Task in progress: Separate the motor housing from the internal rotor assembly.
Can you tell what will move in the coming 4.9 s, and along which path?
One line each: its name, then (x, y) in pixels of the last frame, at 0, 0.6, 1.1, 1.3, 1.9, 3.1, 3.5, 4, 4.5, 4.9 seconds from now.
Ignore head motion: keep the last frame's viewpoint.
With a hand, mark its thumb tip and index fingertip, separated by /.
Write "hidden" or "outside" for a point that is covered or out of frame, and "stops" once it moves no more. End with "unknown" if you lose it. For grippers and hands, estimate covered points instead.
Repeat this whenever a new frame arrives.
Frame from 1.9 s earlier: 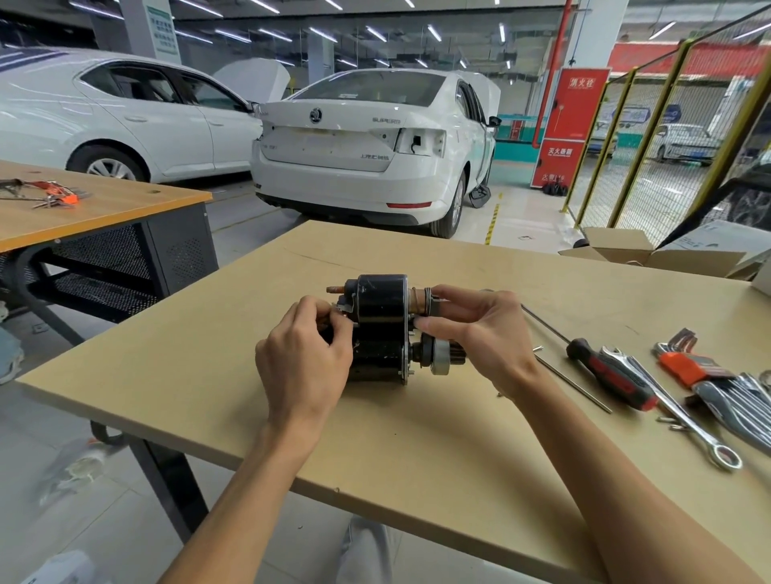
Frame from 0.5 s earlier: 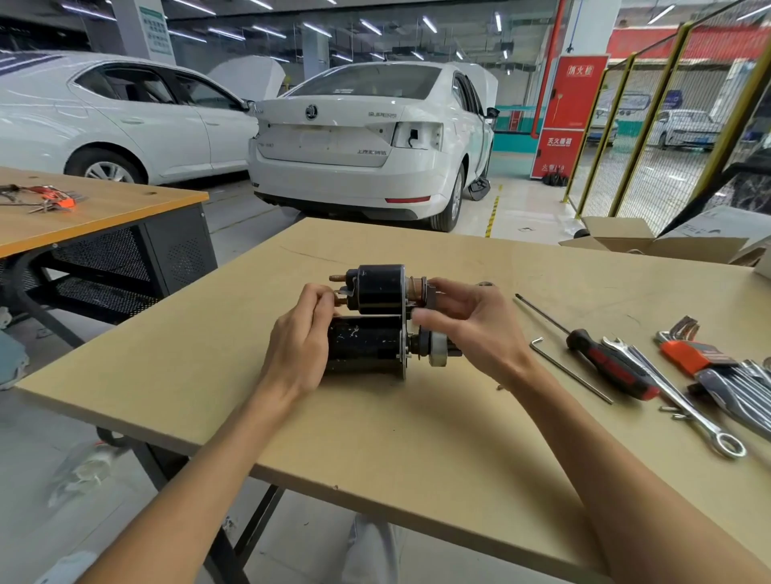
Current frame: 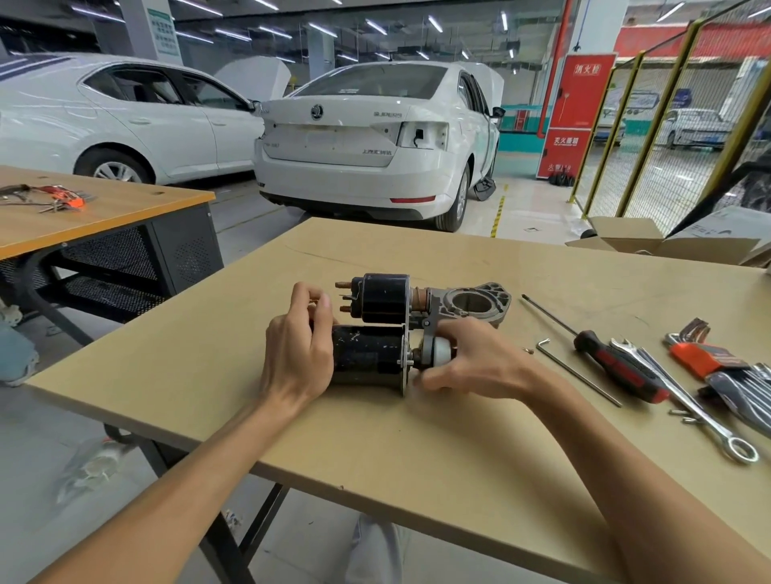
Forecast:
black cylindrical motor housing: (361, 355) (353, 352) (355, 353) (354, 356) (357, 355) (350, 370) (357, 363) (376, 357) (369, 354) (375, 356)
starter drive assembly with solenoid and pinion: (410, 325) (403, 324) (404, 328) (403, 329) (403, 326) (400, 338) (407, 330) (416, 330) (415, 339) (408, 340)
left hand: (325, 295)/(329, 310) (322, 289)/(323, 302) (324, 290)/(324, 299) (320, 297)/(318, 306) (367, 400)/(359, 326) (366, 408)/(367, 328) (369, 402)/(362, 308) (381, 382)/(376, 313) (393, 374)/(374, 316) (389, 375)/(381, 315)
right hand: (418, 382)/(421, 359) (418, 381)/(446, 374) (400, 377)/(421, 375) (405, 381)/(427, 379) (408, 381)/(445, 371) (402, 384)/(421, 375) (412, 378)/(423, 374) (414, 361)/(430, 374) (412, 367)/(430, 349) (415, 361)/(413, 330)

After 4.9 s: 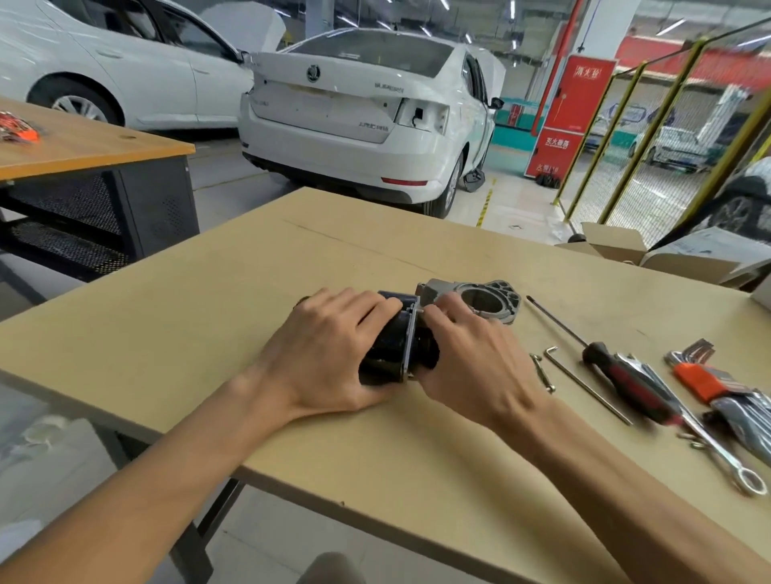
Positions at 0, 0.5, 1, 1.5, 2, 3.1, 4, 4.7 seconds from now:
black cylindrical motor housing: (381, 352) (366, 323) (358, 321) (364, 324) (353, 326) (397, 286) (384, 296) (348, 315)
starter drive assembly with solenoid and pinion: (417, 337) (413, 314) (402, 315) (406, 319) (399, 322) (425, 319) (423, 325) (437, 330)
left hand: (394, 374)/(391, 306) (389, 349)/(386, 291) (378, 353)/(381, 296) (382, 356)/(380, 300) (372, 361)/(370, 307) (410, 339)/(404, 282) (383, 343)/(393, 296) (338, 352)/(353, 307)
right hand: (423, 361)/(422, 326) (411, 321)/(424, 315) (403, 320)/(419, 313) (402, 325)/(416, 315) (399, 330)/(414, 319) (424, 314)/(431, 311) (424, 318)/(460, 319) (446, 325)/(470, 323)

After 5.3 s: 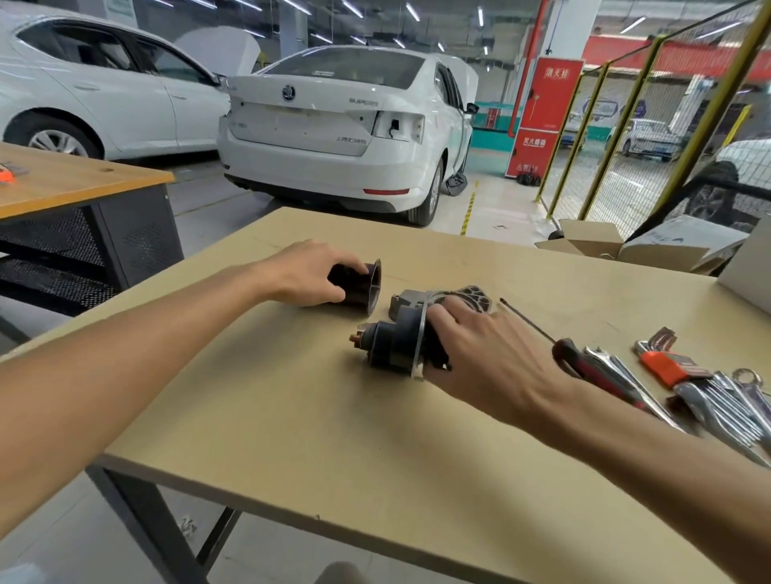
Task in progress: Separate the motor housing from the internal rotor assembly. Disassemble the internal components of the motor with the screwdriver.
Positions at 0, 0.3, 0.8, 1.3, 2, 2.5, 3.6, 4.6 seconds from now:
starter drive assembly with solenoid and pinion: (407, 341) (393, 366) (413, 374) (413, 384) (400, 373) (405, 374) (429, 368) (415, 373)
left hand: (337, 290)/(368, 269) (348, 284)/(366, 277) (442, 316)/(396, 338) (419, 276)/(432, 309) (422, 292)/(431, 334) (419, 285)/(440, 321) (430, 289)/(415, 330) (436, 305)/(400, 333)
right hand: (423, 361)/(431, 329) (408, 409)/(404, 344) (428, 396)/(443, 369) (426, 343)/(451, 376) (484, 392)/(508, 375) (477, 385)/(502, 366) (524, 370)/(540, 376) (550, 319)/(554, 333)

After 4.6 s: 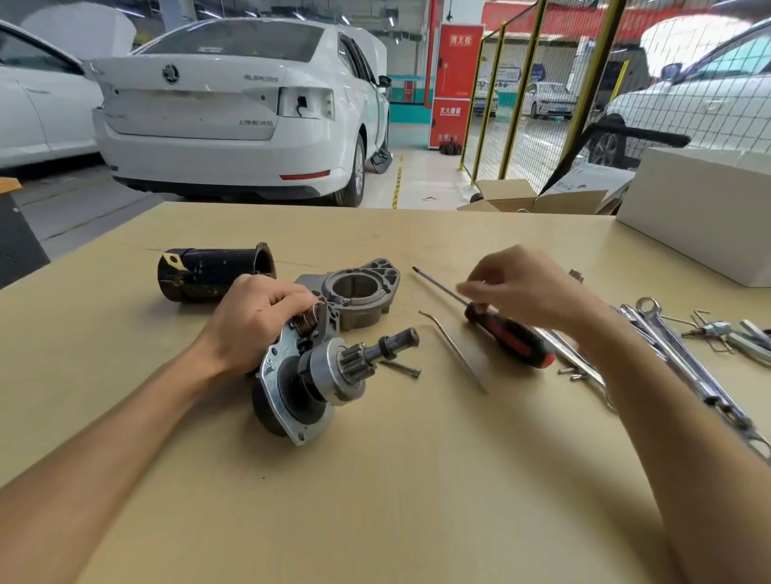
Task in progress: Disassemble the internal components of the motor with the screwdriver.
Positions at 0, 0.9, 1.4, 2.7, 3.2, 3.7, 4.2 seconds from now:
starter drive assembly with solenoid and pinion: (313, 373) (313, 375) (312, 375) (222, 390) (244, 375) (261, 358) (262, 363)
silver combination wrench: (576, 359) (564, 360) (537, 366) stops
left hand: (320, 289)/(294, 328) (320, 288)/(302, 328) (320, 288)/(310, 325) (278, 308)/(282, 334) (269, 296)/(245, 333) (237, 281)/(242, 308) (241, 286)/(249, 309)
right hand: (459, 282)/(466, 297) (536, 335)/(554, 340) (563, 338)/(569, 338) (480, 284)/(514, 308) (527, 281)/(547, 313) (577, 282)/(594, 308) (535, 328)/(555, 342)

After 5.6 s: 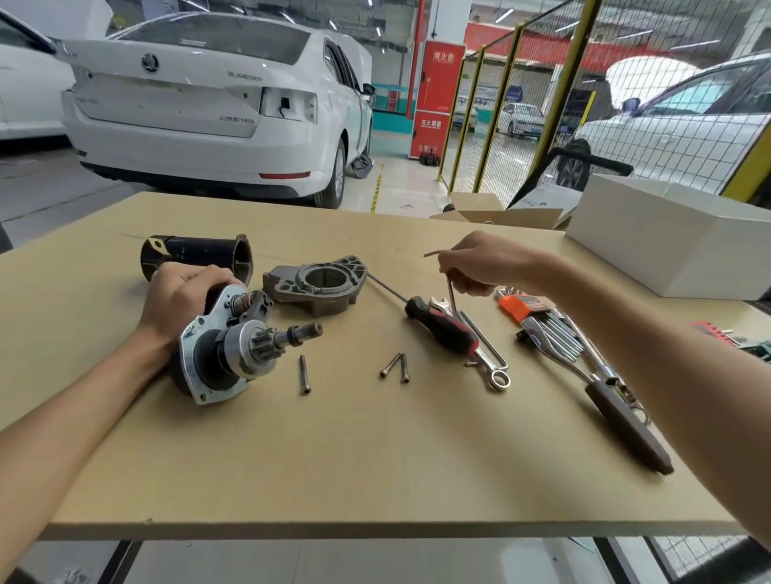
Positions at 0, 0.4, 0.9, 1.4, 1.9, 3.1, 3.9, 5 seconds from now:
starter drive assembly with solenoid and pinion: (235, 349) (233, 349) (247, 347) (245, 345) (245, 344) (232, 364) (258, 350) (257, 346)
long silver hex key: (451, 287) (399, 280) (372, 343) (411, 319) (396, 319) hidden hidden hidden
thin silver hex key: hidden hidden hidden (343, 265) (316, 270) (281, 296) (301, 284) (292, 294)
left hand: (230, 270)/(247, 288) (244, 276)/(237, 308) (258, 277)/(224, 316) (256, 278)/(222, 318) (257, 275)/(221, 316) (256, 294)/(265, 315) (257, 279)/(224, 322) (260, 281)/(224, 323)
right hand: (439, 264)/(454, 284) (409, 264)/(401, 276) (321, 288)/(345, 322) (389, 294)/(406, 292) (340, 267)/(336, 264) (301, 298)/(284, 296) (315, 272)/(309, 282) (329, 281)/(322, 299)

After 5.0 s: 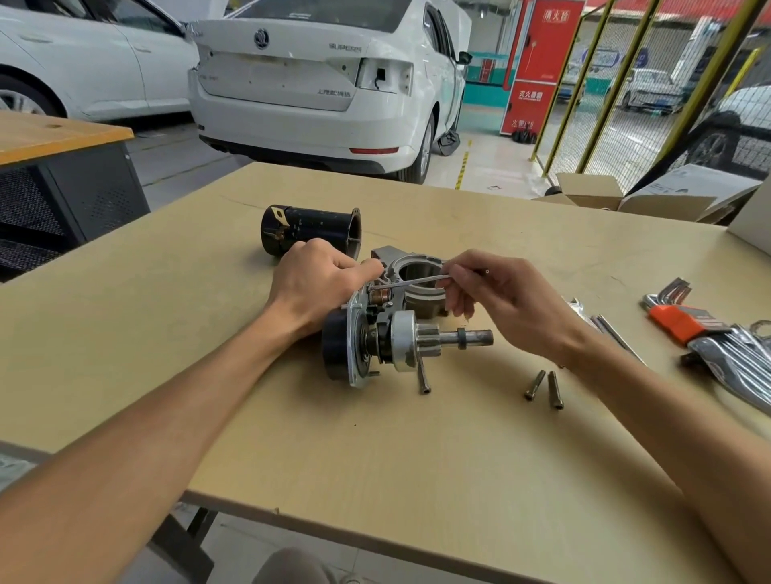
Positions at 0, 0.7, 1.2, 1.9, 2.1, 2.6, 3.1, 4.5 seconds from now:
thin silver hex key: (417, 281) (418, 283) (420, 290) (436, 285) (434, 283) (447, 288) (455, 289) (450, 301)
left hand: (379, 262)/(341, 303) (380, 264)/(336, 300) (386, 267)/(341, 301) (388, 265)/(365, 291) (390, 269)/(361, 297) (420, 257)/(407, 264) (444, 300)/(430, 302) (427, 305)/(416, 306)
right hand: (454, 268)/(443, 288) (461, 280)/(443, 278) (455, 284)/(449, 289) (478, 251)/(461, 276) (480, 271)/(452, 276) (473, 289)/(452, 287) (474, 270)/(447, 304) (468, 311)/(446, 321)

